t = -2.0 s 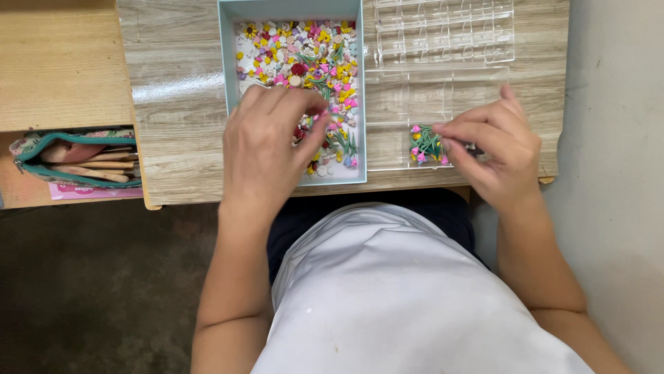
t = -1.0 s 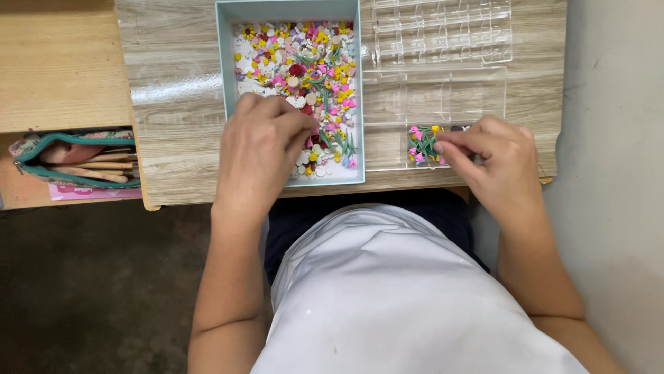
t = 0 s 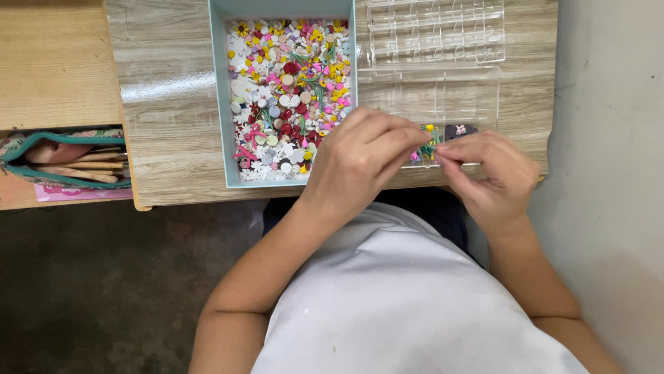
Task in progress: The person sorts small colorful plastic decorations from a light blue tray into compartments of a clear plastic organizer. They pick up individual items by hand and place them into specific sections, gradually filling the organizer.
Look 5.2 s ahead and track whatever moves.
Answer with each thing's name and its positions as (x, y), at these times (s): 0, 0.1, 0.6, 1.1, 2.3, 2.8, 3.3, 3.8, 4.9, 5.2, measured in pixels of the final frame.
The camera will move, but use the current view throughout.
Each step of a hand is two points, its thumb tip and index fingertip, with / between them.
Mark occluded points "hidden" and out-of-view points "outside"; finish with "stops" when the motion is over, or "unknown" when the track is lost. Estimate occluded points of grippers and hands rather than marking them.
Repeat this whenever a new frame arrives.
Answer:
pink plastic tulip with green stem: (345, 154) (345, 154) (345, 154) (345, 154) (345, 154) (345, 154) (346, 143) (412, 132) hidden hidden
left hand: (419, 147)/(427, 136) (415, 140)/(423, 131) (423, 145)/(424, 147) (421, 157)/(416, 147) (325, 139)/(324, 126) (344, 167)/(340, 140) (347, 140)/(330, 142) (417, 129)/(404, 126) (366, 120)/(380, 106) (313, 124)/(310, 122)
right hand: (438, 149)/(444, 154) (452, 145)/(457, 150) (445, 152)/(452, 158) (465, 144)/(459, 145) (406, 148)/(402, 142) (463, 132)/(462, 134) (494, 125)/(491, 125) (500, 132)/(498, 132) (437, 143)/(435, 139) (456, 131)/(455, 131)

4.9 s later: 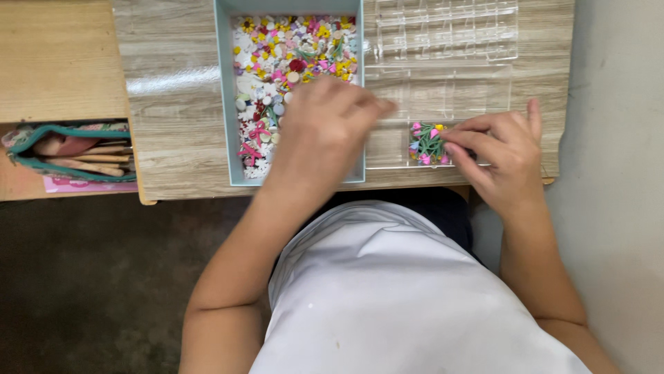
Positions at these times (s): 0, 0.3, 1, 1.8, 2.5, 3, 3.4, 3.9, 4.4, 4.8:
left hand: (374, 118)/(389, 105) (320, 121)/(316, 119) (328, 125)/(328, 124) (335, 124)/(323, 122) (400, 125)/(383, 116) (326, 89)/(314, 75) (307, 74)/(302, 73) (435, 124)/(433, 126) (393, 129)/(384, 135) (302, 60)/(306, 62)
right hand: (446, 142)/(443, 139) (466, 131)/(465, 131) (476, 133)/(474, 133) (481, 134)/(478, 134) (484, 132)/(480, 131) (485, 130)/(481, 129) (486, 132)/(483, 133) (492, 132)/(486, 131) (488, 131)/(484, 128) (486, 127)/(480, 127)

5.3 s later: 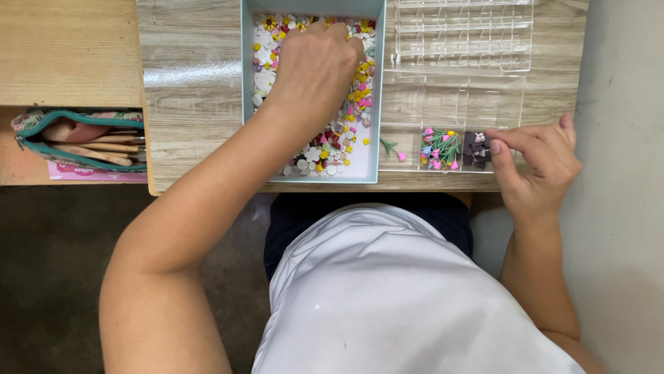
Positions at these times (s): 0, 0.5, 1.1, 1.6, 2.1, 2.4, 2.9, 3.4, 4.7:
pink plastic tulip with green stem: hidden hidden hidden hidden hidden hidden (323, 134) (328, 123) (401, 137)
left hand: (317, 69)/(337, 72) (329, 59)/(325, 43) (407, 156)/(392, 144) (340, 110)/(349, 111) (335, 69)/(339, 68) (403, 155)/(403, 146) (309, 118)/(318, 113) (321, 122)/(323, 116) (263, 110)/(261, 109)

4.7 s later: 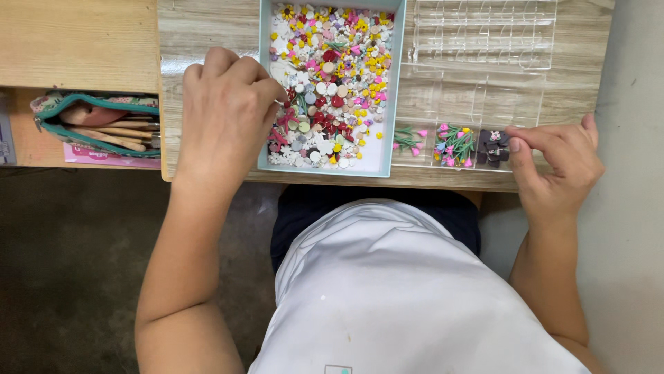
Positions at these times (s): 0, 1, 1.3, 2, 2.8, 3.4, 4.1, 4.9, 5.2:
left hand: (279, 100)/(277, 99) (296, 104)/(284, 94) (307, 118)/(280, 94) (297, 98)/(282, 88) (427, 147)/(400, 130) (287, 40)/(290, 48) (292, 86)/(298, 83) (295, 84)/(310, 78) (293, 84)/(300, 84)
right hand: (516, 135)/(511, 135) (515, 135)/(510, 134) (511, 133)/(505, 133) (489, 131)/(485, 132) (482, 131)/(479, 129) (333, 56)/(331, 42) (345, 50)/(333, 40) (351, 70)/(357, 63) (353, 86)/(355, 75)

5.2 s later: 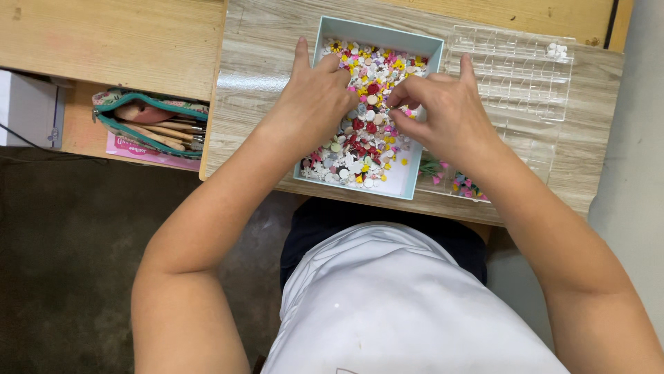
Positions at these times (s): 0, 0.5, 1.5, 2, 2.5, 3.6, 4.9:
left hand: (336, 108)/(342, 110) (352, 121)/(349, 111) (389, 134)/(399, 130) (341, 118)/(347, 115) (341, 118)/(345, 117) (317, 114)/(321, 113) (347, 118)/(351, 104)
right hand: (392, 116)/(395, 107) (394, 118)/(401, 114) (461, 173)/(464, 172) (439, 174)/(445, 171) (432, 174)/(439, 170) (433, 178)/(436, 171) (361, 173)/(367, 178)

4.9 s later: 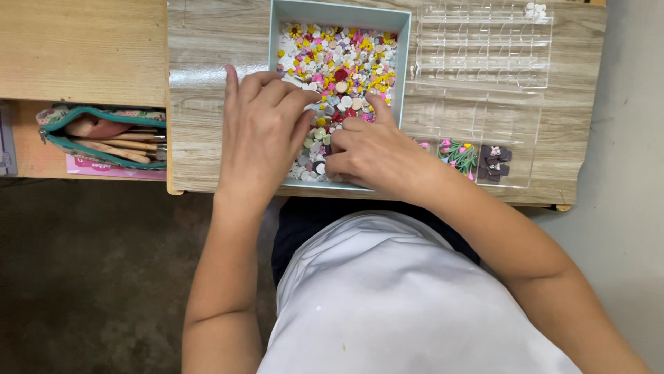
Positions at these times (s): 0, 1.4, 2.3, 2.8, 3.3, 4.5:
yellow plastic tulip with green stem: hidden (351, 135) (427, 151) stops
left hand: (312, 113)/(314, 97) (298, 120)/(301, 113) (422, 165)/(426, 135) (372, 127)/(377, 121) (405, 164)/(400, 157) (337, 136)/(341, 131)
right hand: (336, 169)/(343, 173) (360, 147)/(357, 145) (471, 168)/(466, 150) (462, 153)/(470, 148) (469, 147)/(465, 139) (453, 163)/(455, 157)

